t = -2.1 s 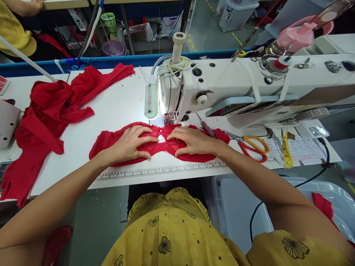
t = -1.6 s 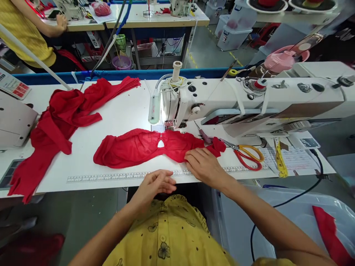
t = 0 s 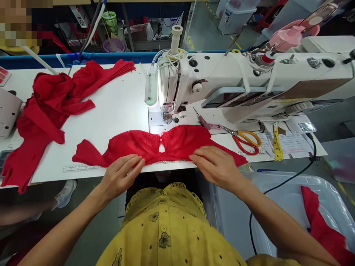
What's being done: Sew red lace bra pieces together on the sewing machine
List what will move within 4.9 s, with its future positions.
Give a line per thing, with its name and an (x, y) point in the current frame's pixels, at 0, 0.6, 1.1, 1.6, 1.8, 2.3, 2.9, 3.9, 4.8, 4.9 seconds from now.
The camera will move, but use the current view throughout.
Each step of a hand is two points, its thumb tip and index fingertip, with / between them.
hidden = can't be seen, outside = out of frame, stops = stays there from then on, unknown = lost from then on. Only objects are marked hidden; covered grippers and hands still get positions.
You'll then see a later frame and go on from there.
red lace bra piece: (161, 148) (160, 148) (160, 148) (160, 147) (160, 147) (159, 146) (160, 147) (163, 145) (160, 160) (159, 160)
left hand: (141, 168)/(149, 164) (153, 155)/(155, 140) (154, 155)/(153, 139) (153, 155)/(154, 140) (155, 158)/(161, 149) (159, 164)/(160, 152) (165, 168)/(164, 153) (158, 142)/(161, 132) (156, 153)/(160, 153) (154, 152)/(160, 154)
right hand: (194, 160)/(188, 159) (172, 153)/(168, 144) (172, 152)/(168, 143) (172, 152)/(168, 144) (167, 153)/(163, 149) (169, 156)/(165, 150) (175, 149)/(169, 147) (175, 146)/(175, 147) (171, 153)/(166, 152) (173, 152)/(169, 150)

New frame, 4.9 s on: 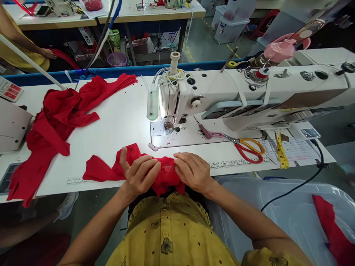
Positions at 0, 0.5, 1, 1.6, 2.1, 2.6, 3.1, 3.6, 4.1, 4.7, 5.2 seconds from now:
red lace bra piece: (162, 171) (156, 155) (160, 158) (159, 159) (157, 159) (154, 157) (153, 159) (153, 159) (153, 159) (154, 160) (153, 164)
thin metal awl: (198, 123) (198, 123) (198, 123) (202, 125) (199, 124) (167, 154) (162, 156) (162, 156) (162, 156) (160, 156) (163, 158)
left hand: (157, 163)/(163, 165) (144, 150)/(151, 153) (146, 147)/(155, 146) (147, 148)/(153, 151) (146, 146)/(153, 145) (148, 147)/(152, 148) (148, 147)/(151, 149) (149, 148)/(152, 149) (149, 148)/(152, 149) (153, 152)/(154, 153) (154, 152)/(159, 152)
right hand: (176, 162)/(171, 161) (175, 139)/(170, 140) (183, 140)/(182, 136) (208, 126)/(207, 124) (201, 125)/(200, 124) (172, 157)/(171, 163) (166, 159)/(166, 165) (165, 158)/(164, 165) (166, 158)/(166, 165) (162, 156)/(163, 164) (163, 159)/(162, 167)

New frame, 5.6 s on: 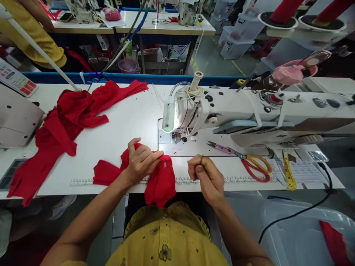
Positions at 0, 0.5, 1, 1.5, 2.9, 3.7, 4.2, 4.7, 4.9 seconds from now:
thin metal awl: (201, 161) (168, 159) (183, 157) (204, 164) (177, 165) (185, 165) (178, 162) (171, 161) (174, 161)
left hand: (158, 154)/(161, 154) (159, 158)/(161, 160) (161, 160)/(163, 163) (155, 154)/(158, 158) (160, 162)/(162, 166) (161, 164)/(166, 164) (160, 157)/(160, 159) (164, 160)/(164, 160) (164, 160)/(164, 158)
right hand: (202, 167)/(196, 167) (167, 161)/(160, 159) (168, 159)/(168, 165) (192, 163)/(193, 165) (171, 163)/(173, 168) (172, 162)/(174, 158) (170, 161)/(168, 155) (171, 159)/(167, 158) (200, 153)/(195, 150)

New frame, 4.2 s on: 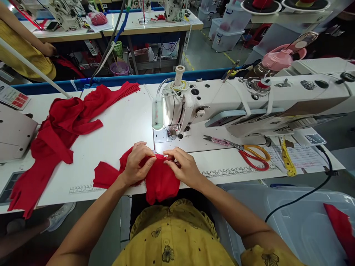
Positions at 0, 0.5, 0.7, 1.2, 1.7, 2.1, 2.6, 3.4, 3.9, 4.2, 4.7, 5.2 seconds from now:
thin metal awl: (172, 160) (166, 160) (169, 159) (176, 157) (184, 154) (186, 152) (185, 154) (183, 150) (181, 151) (180, 151) (183, 150) (186, 148)
pink thread snips: (216, 140) (216, 140) (216, 140) (210, 139) (178, 158) (182, 155) (183, 158) (179, 154) (172, 159) (177, 153) (161, 171) (182, 152)
left hand: (154, 157)/(154, 159) (159, 160)/(158, 159) (159, 160)/(158, 158) (156, 158)/(159, 161) (154, 160)/(159, 164) (155, 161)/(160, 165) (155, 161)/(158, 169) (153, 162)/(155, 167) (158, 159)/(160, 160) (156, 153)/(154, 162) stops
right hand: (165, 160)/(162, 154) (166, 158)/(162, 158) (195, 149)/(190, 146) (213, 143)/(208, 141) (167, 162)/(174, 166) (168, 158)/(174, 161) (170, 161)/(178, 165) (167, 153)/(171, 158) (165, 164)/(167, 164) (168, 154)/(171, 159) (164, 162)/(160, 162) (173, 152)/(177, 157)

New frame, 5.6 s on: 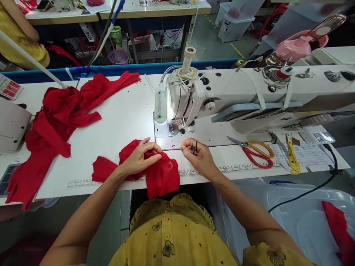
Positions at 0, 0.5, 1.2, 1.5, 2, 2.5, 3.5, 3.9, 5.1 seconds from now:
thin metal awl: (196, 146) (184, 157) hidden hidden hidden hidden (188, 176) hidden hidden
pink thread snips: (192, 149) (189, 154) (168, 157) (169, 153) (170, 151) (176, 149) (182, 170) (183, 164) (176, 174)
left hand: (160, 154)/(160, 156) (163, 159)/(162, 159) (157, 148)/(157, 151) (156, 147)/(157, 150) (156, 147)/(157, 149) (154, 144)/(155, 147) (153, 159)/(160, 168) (154, 159)/(158, 166) (160, 159)/(160, 162)
right hand: (181, 148)/(185, 152) (186, 147)/(185, 147) (161, 161)/(164, 156) (166, 157)/(178, 161) (165, 154)/(179, 159) (165, 156)/(175, 156) (175, 163)/(169, 160) (174, 166)/(169, 164) (175, 165)/(171, 158)

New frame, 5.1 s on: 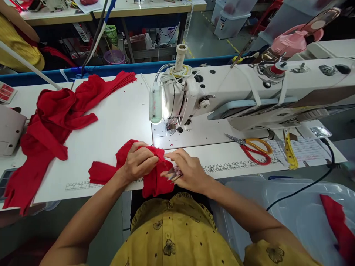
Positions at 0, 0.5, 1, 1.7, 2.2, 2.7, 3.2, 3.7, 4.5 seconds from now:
red lace bra piece: (155, 173) (157, 171) (157, 169) (157, 171) (153, 172) (153, 172) (134, 163) (142, 159) (141, 156)
thin metal awl: hidden hidden hidden hidden hidden hidden (168, 144) (173, 147) (180, 151)
pink thread snips: (174, 174) (177, 163) (177, 156) (173, 162) (170, 181) (165, 179) (165, 145) (194, 135) (203, 133)
left hand: (158, 159)/(158, 162) (153, 157)/(156, 156) (153, 147)/(152, 154) (157, 155)/(155, 153) (148, 163)/(148, 167) (147, 165)/(149, 165) (155, 133)/(154, 138) (167, 138)/(162, 128) (161, 150)/(169, 143)
right hand: (173, 164)/(169, 158) (175, 158)/(168, 158) (165, 155)/(167, 159) (170, 153)/(164, 153) (172, 163)/(160, 161) (165, 163)/(158, 162) (154, 146)/(162, 151) (189, 140)/(193, 132) (181, 142)/(170, 136)

